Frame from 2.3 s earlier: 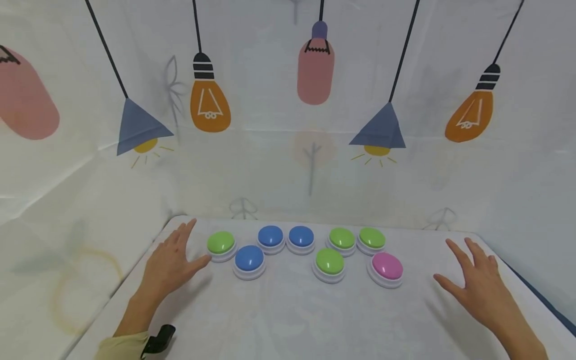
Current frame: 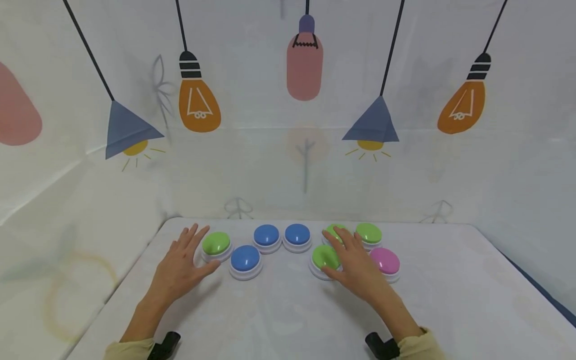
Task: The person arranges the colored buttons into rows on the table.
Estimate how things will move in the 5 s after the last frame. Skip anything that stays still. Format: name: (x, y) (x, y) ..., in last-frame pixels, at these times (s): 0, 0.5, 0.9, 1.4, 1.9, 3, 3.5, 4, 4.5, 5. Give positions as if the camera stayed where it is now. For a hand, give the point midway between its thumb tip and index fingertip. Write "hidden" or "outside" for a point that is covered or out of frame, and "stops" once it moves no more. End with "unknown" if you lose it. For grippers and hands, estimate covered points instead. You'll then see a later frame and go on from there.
blue button with white base: (245, 261) (245, 261) (245, 261) (245, 261) (244, 260) (244, 263) (245, 272) (247, 275) (248, 275) (252, 276)
left hand: (212, 248) (217, 252) (222, 255) (233, 259) (236, 268) (237, 272) (241, 279) (245, 282) (243, 283) (249, 270)
right hand: (324, 254) (296, 258) (277, 259) (257, 260) (249, 261) (248, 265) (249, 276) (249, 280) (250, 281) (257, 273)

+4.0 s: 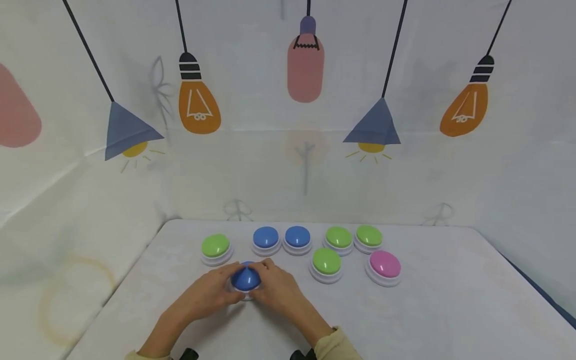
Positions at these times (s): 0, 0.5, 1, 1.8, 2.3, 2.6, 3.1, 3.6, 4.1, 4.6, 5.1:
green button with white base: (326, 264) (326, 264) (326, 264) (326, 264) (326, 264) (328, 263) (328, 263) (329, 265) (327, 262) (318, 258) (300, 266)
left hand: (244, 285) (242, 286) (249, 273) (295, 258) (322, 258) (332, 256) (334, 260) (333, 261) (330, 258) (322, 257) (305, 273)
right hand: (248, 283) (249, 284) (256, 277) (310, 259) (328, 260) (330, 263) (328, 267) (328, 267) (326, 263) (317, 259) (302, 269)

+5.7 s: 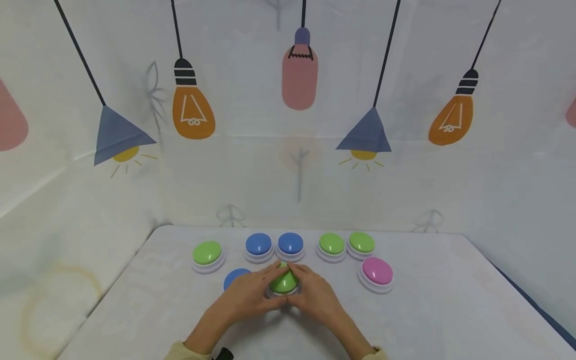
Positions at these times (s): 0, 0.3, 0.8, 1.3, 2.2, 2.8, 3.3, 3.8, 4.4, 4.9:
left hand: (289, 287) (289, 291) (288, 293) (288, 293) (296, 286) (312, 278) (331, 271) (349, 266) (368, 262) (375, 268)
right hand: (286, 284) (285, 287) (284, 290) (285, 290) (307, 268) (322, 258) (347, 247) (364, 244) (376, 253) (377, 265)

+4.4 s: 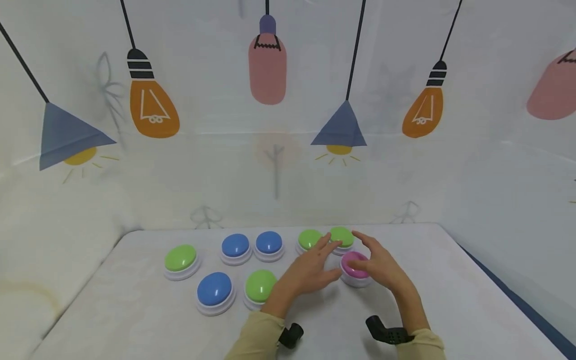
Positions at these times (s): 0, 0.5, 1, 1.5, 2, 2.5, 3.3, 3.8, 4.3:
pink button with white base: (356, 268) (356, 268) (354, 267) (353, 265) (352, 264) (345, 263) (328, 268) (313, 279) (305, 290)
right hand: (353, 249) (354, 261) (353, 266) (351, 266) (350, 265) (343, 263) (326, 270) (310, 283) (303, 294)

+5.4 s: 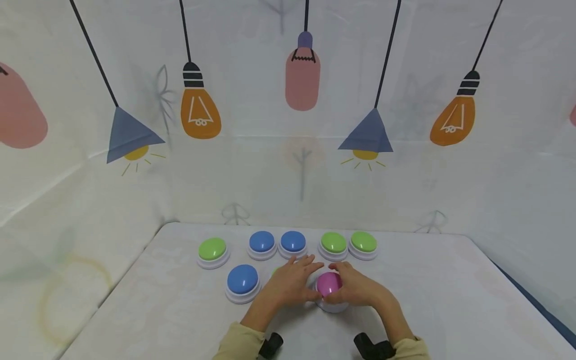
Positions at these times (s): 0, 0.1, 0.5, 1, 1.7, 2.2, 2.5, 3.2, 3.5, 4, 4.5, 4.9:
left hand: (323, 284) (323, 283) (318, 273) (293, 253) (241, 238) (214, 238) (207, 237) (208, 244) unknown
right hand: (327, 288) (328, 286) (329, 271) (312, 257) (260, 241) (227, 244) (214, 243) (218, 251) (217, 251) (216, 251) (214, 247) (218, 242)

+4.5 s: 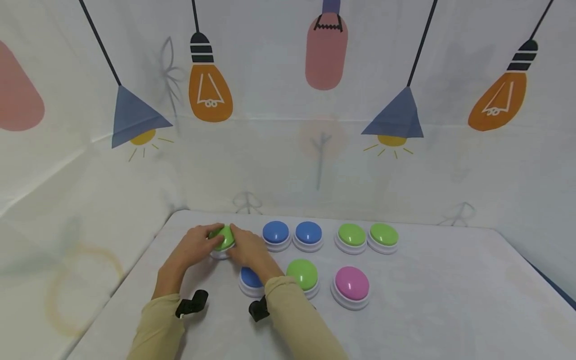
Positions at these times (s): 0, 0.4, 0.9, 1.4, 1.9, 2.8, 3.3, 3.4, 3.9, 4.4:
green button with white base: (223, 239) (226, 233) (239, 227) (259, 223) (283, 222) (362, 243) (401, 268) (405, 275) (411, 295) (411, 297)
left hand: (221, 233) (224, 228) (237, 222) (258, 224) (284, 225) (361, 248) (401, 271) (405, 278) (414, 300) (412, 303)
right hand: (227, 239) (230, 234) (243, 227) (265, 224) (292, 225) (374, 249) (415, 275) (417, 281) (423, 302) (421, 305)

